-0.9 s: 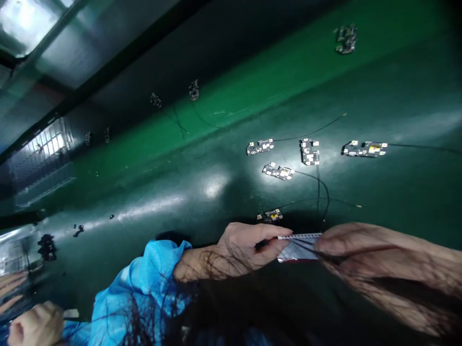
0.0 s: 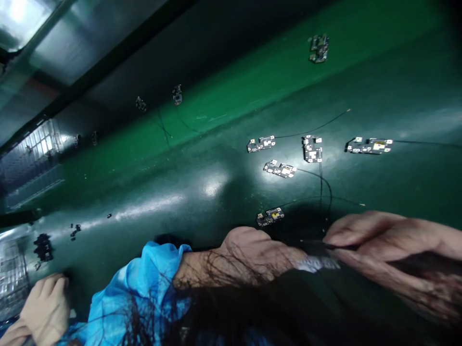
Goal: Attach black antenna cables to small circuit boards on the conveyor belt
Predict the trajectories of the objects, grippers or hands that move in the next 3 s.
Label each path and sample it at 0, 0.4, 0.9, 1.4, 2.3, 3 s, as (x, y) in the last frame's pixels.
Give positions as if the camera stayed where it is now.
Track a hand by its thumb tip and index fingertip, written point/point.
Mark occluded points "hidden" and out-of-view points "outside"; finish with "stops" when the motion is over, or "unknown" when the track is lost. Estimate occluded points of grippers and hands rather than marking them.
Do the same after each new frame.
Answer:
black tweezers: hidden (362, 229) (350, 231) (349, 232) (343, 235) (346, 237)
white and red sticker sheet: (316, 261) (294, 267) (286, 266) stops
left hand: (293, 260)/(300, 258) (278, 260)/(268, 258) (273, 254)/(265, 253) (272, 256)/(263, 250) (266, 249)/(264, 252) (268, 250)/(258, 253)

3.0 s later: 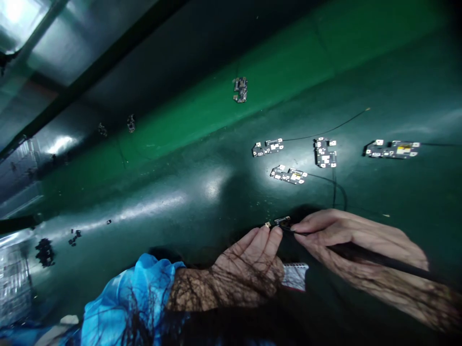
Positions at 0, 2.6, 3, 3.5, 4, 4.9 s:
black tweezers: (368, 256) (328, 245) (444, 319) (425, 295) (412, 303) (415, 292)
white and red sticker sheet: (294, 276) (323, 286) (321, 272) (334, 283) (322, 281) (312, 269)
small circuit board with cable: (278, 223) (220, 65) stops
small circuit board with cable: (240, 90) (279, 233) (288, 238) stops
left hand: (274, 260)/(264, 262) (305, 268)/(306, 265) (293, 257)/(301, 241) (305, 274)/(308, 253) (298, 267)/(300, 255) (295, 265)/(300, 248)
right hand: (327, 240)/(315, 256) (292, 227)/(280, 221) (319, 262)/(317, 270) (323, 262)/(315, 268) (316, 266)/(310, 273) (312, 258)/(313, 266)

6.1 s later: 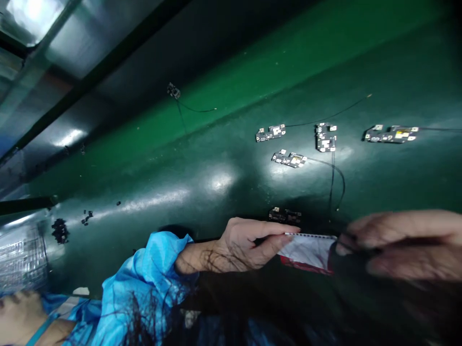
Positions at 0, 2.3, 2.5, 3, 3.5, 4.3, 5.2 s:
black tweezers: hidden (390, 233) (378, 231) (382, 230) (377, 230) (375, 232) (372, 243)
white and red sticker sheet: (308, 253) (303, 274) (289, 266) (286, 276) (287, 273) (288, 274) (291, 272)
left hand: (294, 242)/(303, 234) (286, 277)/(283, 272) (280, 268)/(273, 262) (276, 261)/(275, 256) (275, 257)/(277, 249) (274, 252)/(276, 246) (270, 252)/(276, 247)

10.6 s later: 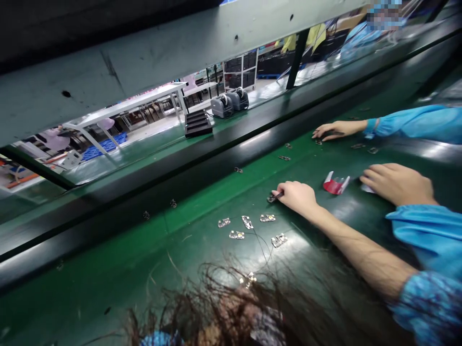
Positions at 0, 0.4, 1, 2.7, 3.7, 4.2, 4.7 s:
black tweezers: hidden (289, 235) (294, 274) hidden (294, 279) (301, 284) (304, 282)
white and red sticker sheet: hidden hidden (269, 287) (258, 272) (262, 275) (271, 287) (274, 287)
right hand: (270, 193)/(274, 189) (260, 224)/(257, 228) (268, 277)/(259, 270) (266, 266)/(256, 263) (266, 268)/(261, 273) (271, 272)/(265, 278) (272, 272)/(266, 281)

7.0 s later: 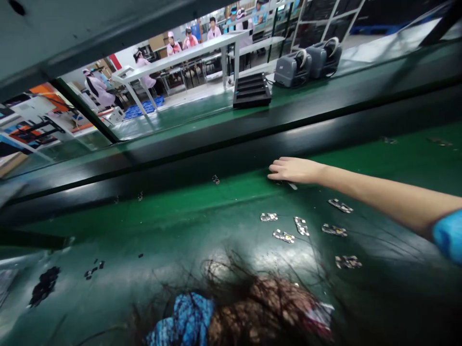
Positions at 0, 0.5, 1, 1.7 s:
black tweezers: (290, 184) (281, 185) outside outside
small circuit board with cable: hidden (271, 182) (330, 332) (336, 334)
right hand: (275, 173)/(274, 180) (276, 178)/(276, 182) (344, 320)/(335, 332) outside

